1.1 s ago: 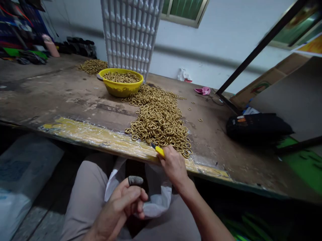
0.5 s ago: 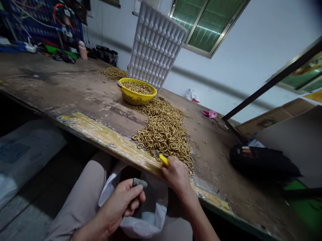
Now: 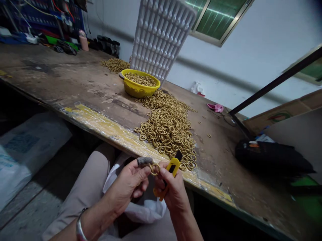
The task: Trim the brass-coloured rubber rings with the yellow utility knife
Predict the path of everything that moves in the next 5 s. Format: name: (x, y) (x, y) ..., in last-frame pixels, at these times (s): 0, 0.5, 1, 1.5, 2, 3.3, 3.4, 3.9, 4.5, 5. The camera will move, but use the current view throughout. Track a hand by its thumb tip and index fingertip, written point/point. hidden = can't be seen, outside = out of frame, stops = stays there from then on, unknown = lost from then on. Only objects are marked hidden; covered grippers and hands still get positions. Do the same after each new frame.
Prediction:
yellow utility knife: (170, 173) (174, 182) (169, 187) (156, 195) (182, 177) (173, 198) (173, 197) (152, 197) (169, 157) (162, 145)
brass-coloured rubber rings: (155, 169) (153, 187) (151, 189) (147, 180) (146, 187) hidden hidden hidden hidden hidden
brass-coloured rubber ring: hidden hidden hidden hidden hidden (149, 198) (147, 189) (142, 180) (141, 180) hidden
left hand: (153, 167)/(153, 165) (152, 183)/(150, 188) (148, 191)/(147, 198) (147, 189)/(146, 184) (143, 194)/(141, 197) (146, 194)/(147, 207) (147, 191)/(147, 203) (146, 192)/(147, 192) (144, 185)/(137, 192) (142, 176)/(140, 178)
right hand: (162, 168)/(160, 171) (158, 181)/(157, 187) (154, 186)/(153, 191) (161, 199)/(151, 191) (172, 174)/(172, 183) (154, 194)/(154, 198) (156, 195)/(154, 197) (160, 204)/(150, 198) (170, 160)/(167, 161) (165, 148)/(164, 149)

